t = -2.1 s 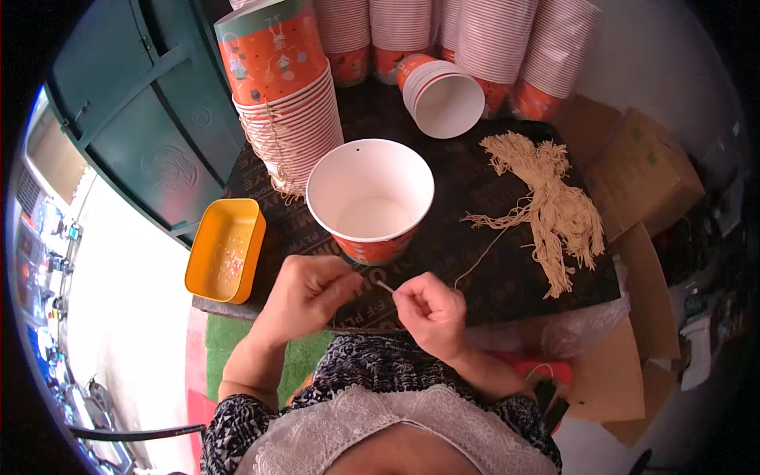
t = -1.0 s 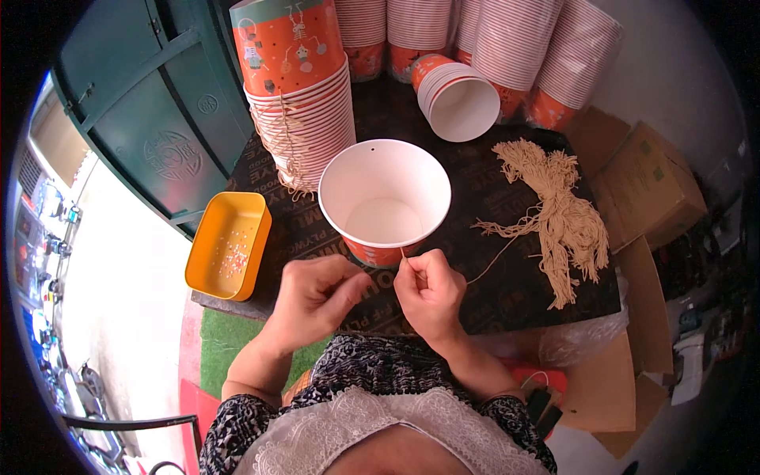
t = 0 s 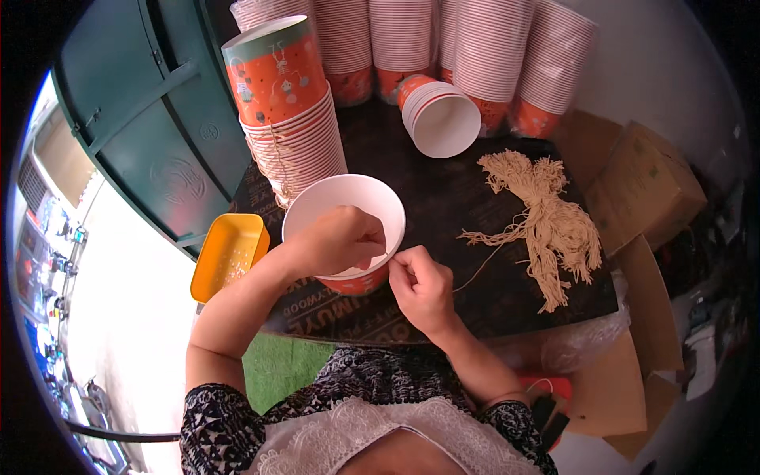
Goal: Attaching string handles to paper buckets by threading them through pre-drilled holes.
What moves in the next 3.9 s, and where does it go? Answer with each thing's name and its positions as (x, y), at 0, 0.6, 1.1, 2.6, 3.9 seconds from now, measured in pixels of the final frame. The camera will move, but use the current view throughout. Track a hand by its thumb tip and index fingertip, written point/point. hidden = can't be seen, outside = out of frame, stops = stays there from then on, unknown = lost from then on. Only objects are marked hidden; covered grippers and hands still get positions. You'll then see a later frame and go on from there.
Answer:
beige string handle: (462, 286) (461, 285) (461, 284) (413, 244) (415, 233)
left hand: (373, 250)/(382, 244) (386, 242)/(386, 243) (369, 247)/(388, 231) (404, 258)/(401, 250) (401, 250)/(400, 246)
right hand: (393, 259)/(400, 265) (388, 262)/(385, 267) (388, 263)/(387, 267) (422, 240)/(421, 250) (407, 257)/(414, 254)

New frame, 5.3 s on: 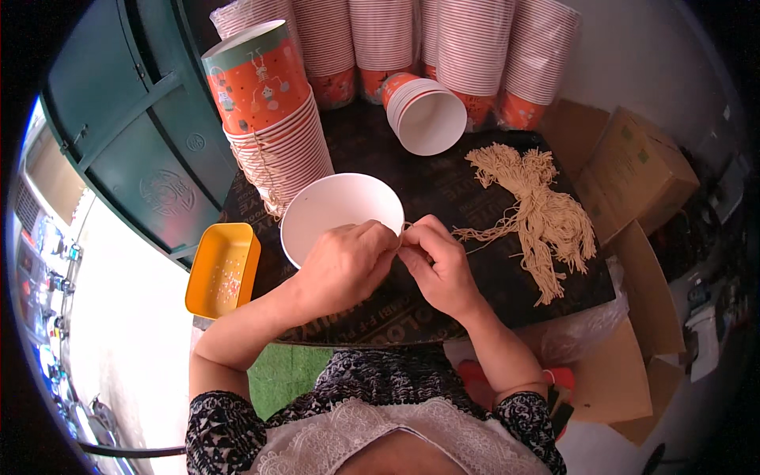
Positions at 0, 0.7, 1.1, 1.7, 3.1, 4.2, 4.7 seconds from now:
orange Halloween paper bucket: (342, 229) (345, 230) (342, 228) (347, 229) (348, 230) (357, 251) (372, 252)
beige string handle: (407, 226) (400, 245) (394, 247) (460, 254) (414, 260) (419, 229) (436, 212)
left hand: (389, 256)/(386, 248) (374, 233)/(369, 236) (374, 248)/(373, 243) (376, 253)/(377, 248) (377, 258)/(376, 251) (282, 240)/(322, 220) (332, 299)/(340, 296)
right hand: (402, 250)/(399, 239) (410, 272)/(404, 269) (406, 246)/(406, 247) (393, 245)/(394, 242) (428, 262)/(432, 254) (420, 246)/(420, 249) (464, 213)/(451, 207)

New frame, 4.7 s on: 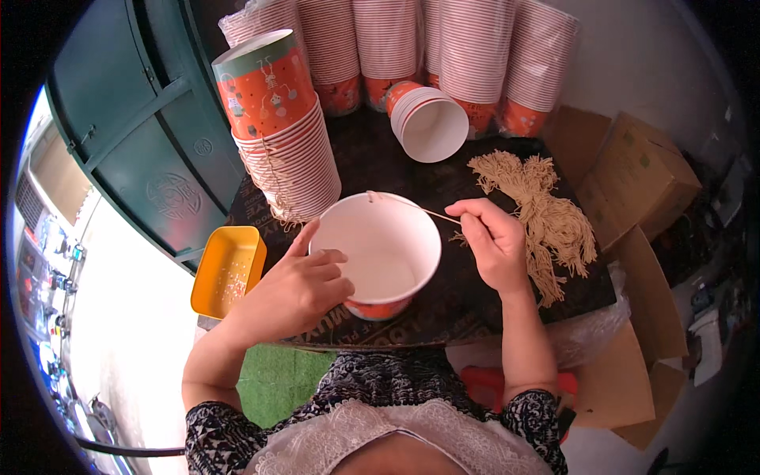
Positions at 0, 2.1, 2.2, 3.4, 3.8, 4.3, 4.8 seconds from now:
orange Halloween paper bucket: (375, 254) (357, 233) stops
beige string handle: (437, 215) (426, 230) (425, 228) (420, 221) stops
left hand: (335, 299)/(343, 296) (444, 399)/(458, 371) (453, 395)/(464, 369) (370, 349)/(383, 341) (352, 335)/(363, 329) (346, 269)/(354, 267) (389, 262)/(402, 252)
right hand: (464, 216)/(452, 210) (446, 273)/(440, 274) (447, 273)/(441, 274) (417, 277)/(419, 277) (414, 276)/(417, 276) (412, 269)/(417, 271) (406, 265)/(409, 262)

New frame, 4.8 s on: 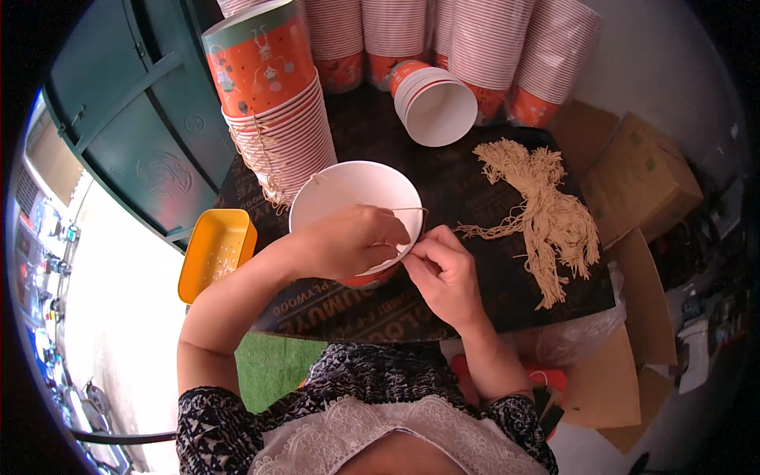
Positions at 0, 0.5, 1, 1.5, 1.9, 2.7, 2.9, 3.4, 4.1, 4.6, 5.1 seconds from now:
beige string handle: (422, 210) (419, 216) (419, 210) (417, 200) (412, 212) (419, 213) (419, 209) (414, 210) (415, 216) (409, 223) (409, 220)
left hand: (389, 255)/(403, 245) (388, 255)/(383, 259) (400, 258)/(400, 253) (408, 251)/(404, 250) (403, 251)/(404, 250) (399, 255)/(396, 248) (396, 255)/(397, 245) (401, 253)/(388, 242) (397, 244)/(390, 244) (387, 239)/(381, 239) (394, 265)/(390, 258)
right hand: (407, 258)/(410, 255) (406, 266)/(407, 262) (435, 250)/(432, 244) (439, 234)/(428, 235) (420, 252)/(418, 235) (420, 247)/(423, 240) (421, 243)/(422, 235) (419, 243)/(417, 232) (421, 263)/(424, 260) (421, 262)/(425, 257) (412, 250)/(420, 245)

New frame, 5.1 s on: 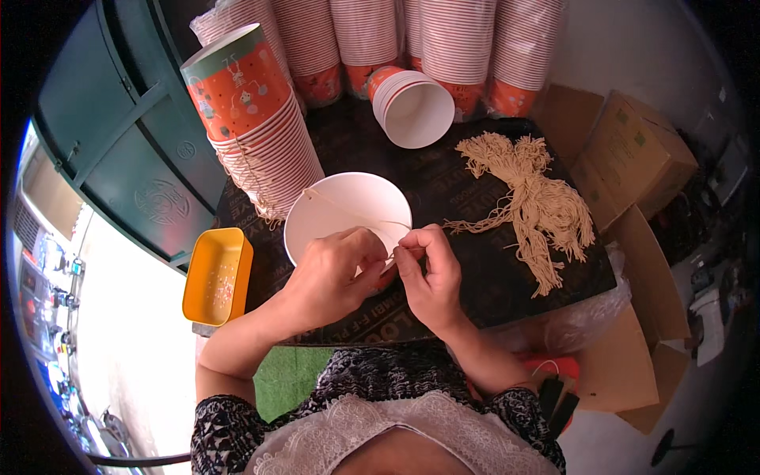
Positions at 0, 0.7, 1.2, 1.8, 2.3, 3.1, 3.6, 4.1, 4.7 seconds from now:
orange Halloween paper bucket: (348, 230) (348, 230) (346, 230) (348, 231) (353, 233) (366, 220) (315, 216) (102, 178) (160, 54)
beige string handle: (389, 222) (390, 228) (395, 225) (395, 224) (407, 217) (414, 201) (261, 210) (154, 222) (184, 116)
left hand: (379, 266)/(373, 260) (383, 258)/(382, 252) (385, 253)/(384, 246) (383, 264)/(382, 260) (371, 274)/(370, 274) (311, 260)/(299, 239) (277, 317)/(265, 319) (74, 228)/(72, 225) (103, 68)/(103, 64)
right hand: (397, 251)/(403, 245) (396, 258)/(398, 252) (399, 256)/(399, 258) (408, 252)/(411, 249) (415, 250)/(430, 254) (410, 260)/(415, 249) (376, 281)/(361, 270) (449, 259)/(430, 256) (456, 264)/(441, 266)

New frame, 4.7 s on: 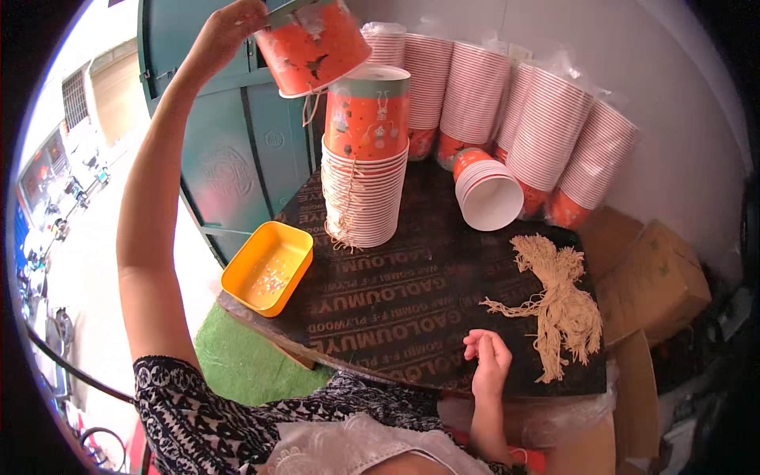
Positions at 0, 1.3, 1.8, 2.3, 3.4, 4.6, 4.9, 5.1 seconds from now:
orange Halloween paper bucket: (312, 45) (368, 96) (369, 105) (370, 107) (368, 109) (370, 113) (376, 108) (376, 108)
beige string handle: (309, 113) (355, 158) (355, 166) (356, 168) (353, 170) hidden hidden hidden
left hand: (258, 21)/(257, 17) (349, 55)/(345, 49) (355, 65)/(350, 63) (354, 69)/(351, 67) (353, 71)/(347, 70) (347, 82)/(345, 77) (398, 130)/(405, 123) (464, 259)/(458, 252)
right hand: (486, 336)/(472, 334) (478, 341)/(467, 340) (477, 342)/(466, 341) (478, 342)/(467, 341) (475, 343)/(465, 341) (469, 339)/(460, 337) stops

